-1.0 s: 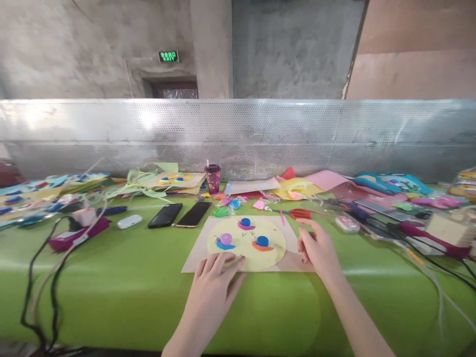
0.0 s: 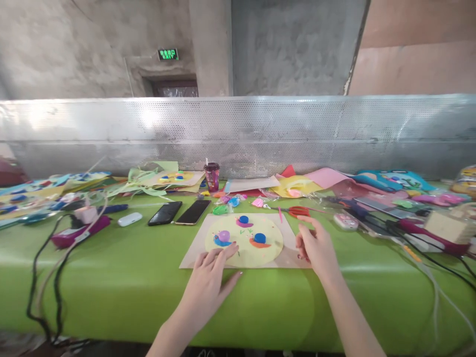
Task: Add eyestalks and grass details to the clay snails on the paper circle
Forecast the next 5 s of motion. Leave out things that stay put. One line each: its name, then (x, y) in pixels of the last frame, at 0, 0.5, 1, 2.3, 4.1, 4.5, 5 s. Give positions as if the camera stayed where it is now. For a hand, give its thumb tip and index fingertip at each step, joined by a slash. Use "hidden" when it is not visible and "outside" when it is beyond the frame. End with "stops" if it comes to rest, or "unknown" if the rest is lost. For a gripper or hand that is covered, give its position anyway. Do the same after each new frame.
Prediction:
green clay in a clear plastic bag: (220, 209) (220, 209) (220, 209) (232, 200) (223, 204) stops
left hand: (235, 269)/(238, 248) (232, 269)/(238, 246) (230, 219)/(229, 201) (239, 204)/(240, 193) (228, 209)/(231, 198) (210, 195)/(207, 189) (190, 202)/(184, 199)
right hand: (299, 224)/(297, 217) (300, 224)/(298, 217) (298, 224)/(295, 219) (241, 198)/(239, 199) (252, 192)/(252, 194) (257, 190)/(258, 192) (254, 196)/(257, 198)

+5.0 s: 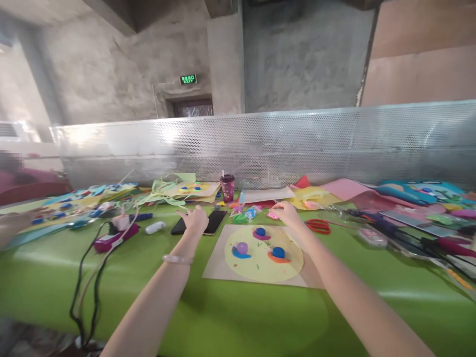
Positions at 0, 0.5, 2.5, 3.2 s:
left hand: (207, 213)/(202, 210) (236, 215)/(236, 209) (231, 214)/(231, 212) (231, 216)/(231, 215)

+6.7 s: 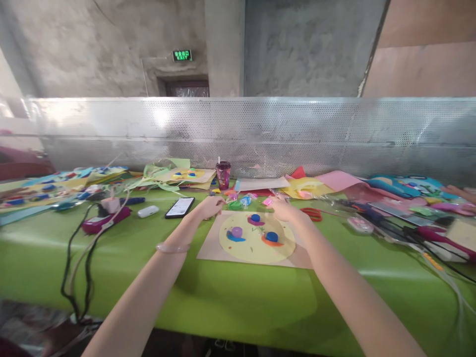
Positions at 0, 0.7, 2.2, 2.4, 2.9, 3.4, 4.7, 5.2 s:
left hand: (227, 204)/(225, 205) (228, 204)/(225, 205) (235, 254)/(250, 253) (237, 254)/(248, 255) (237, 253)/(249, 257) (238, 254)/(249, 256) (235, 255)/(250, 250) (239, 254)/(251, 256)
right hand: (269, 214)/(266, 207) (265, 209)/(266, 206) (260, 243)/(257, 245) (261, 244)/(257, 244) (259, 244)/(254, 244) (255, 236)/(260, 235) (255, 239)/(266, 236) (254, 238)/(265, 235)

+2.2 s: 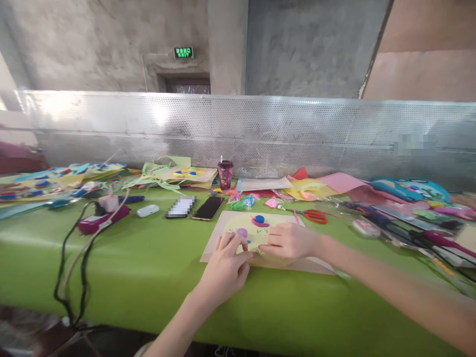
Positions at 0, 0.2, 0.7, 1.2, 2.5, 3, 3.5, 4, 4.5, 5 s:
left hand: (242, 258)/(256, 256) (243, 257)/(255, 259) (244, 257)/(255, 260) (245, 258)/(256, 259) (242, 258)/(256, 253) (246, 258)/(257, 259) (247, 257)/(261, 242) (251, 257)/(263, 251) (250, 260)/(260, 258) (255, 261)/(262, 251)
right hand: (268, 246)/(264, 249) (268, 247)/(263, 247) (266, 247)/(260, 247) (262, 238)/(266, 237) (261, 242)/(272, 238) (260, 241)/(271, 238) (290, 220)/(281, 216) (304, 236)/(293, 234) (300, 236)/(291, 235) (295, 239)/(287, 239)

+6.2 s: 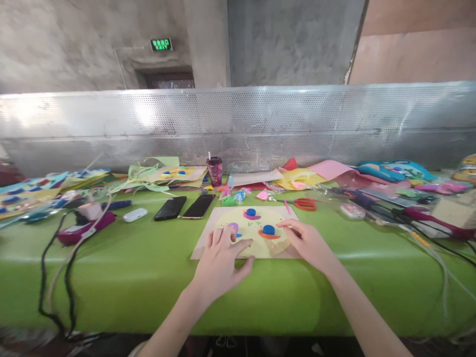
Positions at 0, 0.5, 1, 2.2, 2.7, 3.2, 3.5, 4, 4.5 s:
green clay in a clear plastic bag: (228, 200) (228, 200) (228, 200) (235, 196) (240, 190) (244, 192) (244, 192) (244, 193) (235, 190)
left hand: (249, 256)/(252, 242) (250, 257)/(252, 237) (246, 255)/(253, 238) (241, 195)/(239, 189) (248, 195)/(247, 180) (253, 199)/(253, 182) (253, 198)/(253, 182) (254, 200)/(254, 184) (243, 193)/(240, 180)
right hand: (286, 229)/(277, 229) (286, 229)/(276, 229) (286, 229)/(277, 229) (276, 217)/(266, 217) (249, 189)/(248, 190) (252, 191)/(249, 193) (251, 191)/(248, 192) (252, 191)/(249, 193) (260, 180)/(261, 182)

